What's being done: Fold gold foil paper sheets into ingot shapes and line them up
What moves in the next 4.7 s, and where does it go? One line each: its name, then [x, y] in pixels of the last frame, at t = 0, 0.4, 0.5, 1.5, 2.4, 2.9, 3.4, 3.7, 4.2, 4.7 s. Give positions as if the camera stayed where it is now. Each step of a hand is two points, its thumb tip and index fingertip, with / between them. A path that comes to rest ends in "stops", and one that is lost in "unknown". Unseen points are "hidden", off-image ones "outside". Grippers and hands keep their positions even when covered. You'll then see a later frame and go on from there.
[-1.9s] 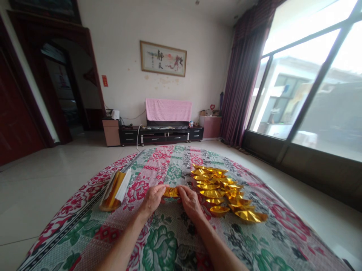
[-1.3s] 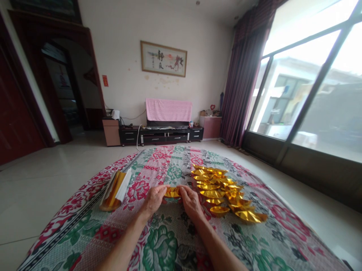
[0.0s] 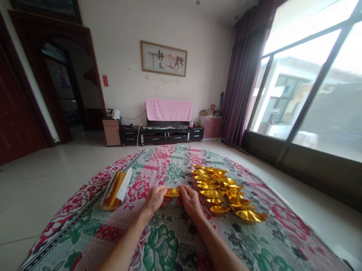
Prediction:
folded gold foil ingot: [173, 193] [172, 193] [172, 193] [173, 193] [172, 190] [171, 190] [169, 191] [174, 192] [188, 176] [199, 165]
left hand: [168, 188]/[171, 187] [168, 188]/[171, 188] [169, 188]/[171, 187] [168, 188]/[171, 187] [164, 185]/[167, 183] [163, 186]/[165, 184] [163, 186]/[164, 184] [166, 186]/[167, 183] [180, 171]/[179, 170] [192, 160]/[190, 157]
right hand: [181, 187]/[176, 187] [181, 187]/[176, 187] [180, 186]/[176, 187] [181, 186]/[177, 187] [185, 184]/[180, 184] [182, 187]/[177, 187] [180, 188]/[175, 187] [186, 188]/[178, 188] [199, 174]/[194, 174] [209, 164]/[205, 165]

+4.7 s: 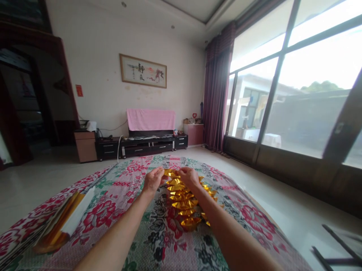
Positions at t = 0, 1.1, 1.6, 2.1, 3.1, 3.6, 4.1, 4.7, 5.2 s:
folded gold foil ingot: [171, 174] [177, 169] [176, 170] [176, 171] [175, 172] [175, 173] [175, 172] [175, 173] [175, 170]
left hand: [163, 170]/[163, 167] [172, 172]/[174, 175] stops
right hand: [181, 172]/[178, 173] [184, 168]/[186, 167] unknown

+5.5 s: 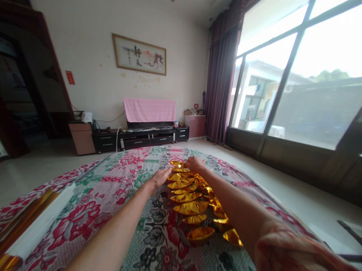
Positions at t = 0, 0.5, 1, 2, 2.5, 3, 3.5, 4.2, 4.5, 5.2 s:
right hand: [189, 163]/[188, 165] [189, 163]/[187, 165] [189, 163]/[186, 165] [174, 155]/[173, 159] [131, 192]/[125, 195] [135, 210]/[125, 209] stops

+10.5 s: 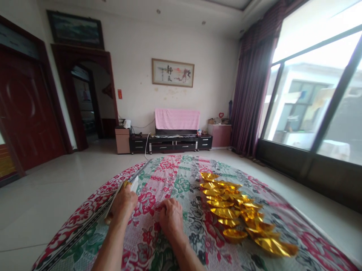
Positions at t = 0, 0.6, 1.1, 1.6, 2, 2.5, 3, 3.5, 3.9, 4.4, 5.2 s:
gold foil sheet with white back: [130, 189] [130, 189] [134, 189] [133, 188] [133, 184] [137, 182] [153, 187] [166, 192] [168, 196] [171, 197] [175, 202]
left hand: [130, 192]/[131, 187] [130, 195]/[133, 189] [132, 194]/[133, 189] [132, 193]/[134, 190] [135, 189]/[135, 189] [142, 188]/[144, 188] [152, 195]/[154, 193] [161, 203]/[166, 203] [159, 206]/[164, 206] [159, 207]/[164, 204] [162, 207]/[164, 204]
right hand: [167, 209]/[161, 208] [168, 208]/[162, 209] [167, 208]/[162, 209] [166, 208]/[161, 209] [167, 209]/[161, 208] [168, 209]/[162, 206] [168, 208]/[166, 194] [181, 207]/[178, 188] [181, 206]/[175, 197] [186, 208]/[179, 205] [190, 214]/[186, 203]

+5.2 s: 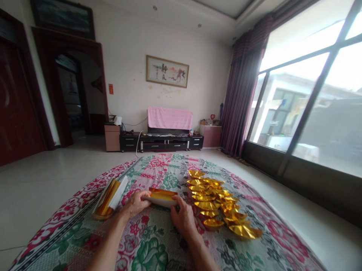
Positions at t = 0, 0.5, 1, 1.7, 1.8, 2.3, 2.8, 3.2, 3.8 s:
left hand: [149, 202]/[152, 199] [149, 198]/[149, 196] [155, 194]/[155, 191] [155, 191]/[155, 188] [155, 190]/[155, 188] [157, 195]/[159, 188] [155, 196]/[154, 187] [153, 197]/[157, 188] [149, 186]/[150, 179]
right hand: [176, 208]/[173, 198] [175, 210]/[171, 207] [179, 200]/[176, 198] [176, 201]/[176, 193] [174, 202]/[175, 194] [177, 201]/[180, 189] [177, 202]/[182, 187] [178, 199]/[181, 188] [179, 197]/[182, 190]

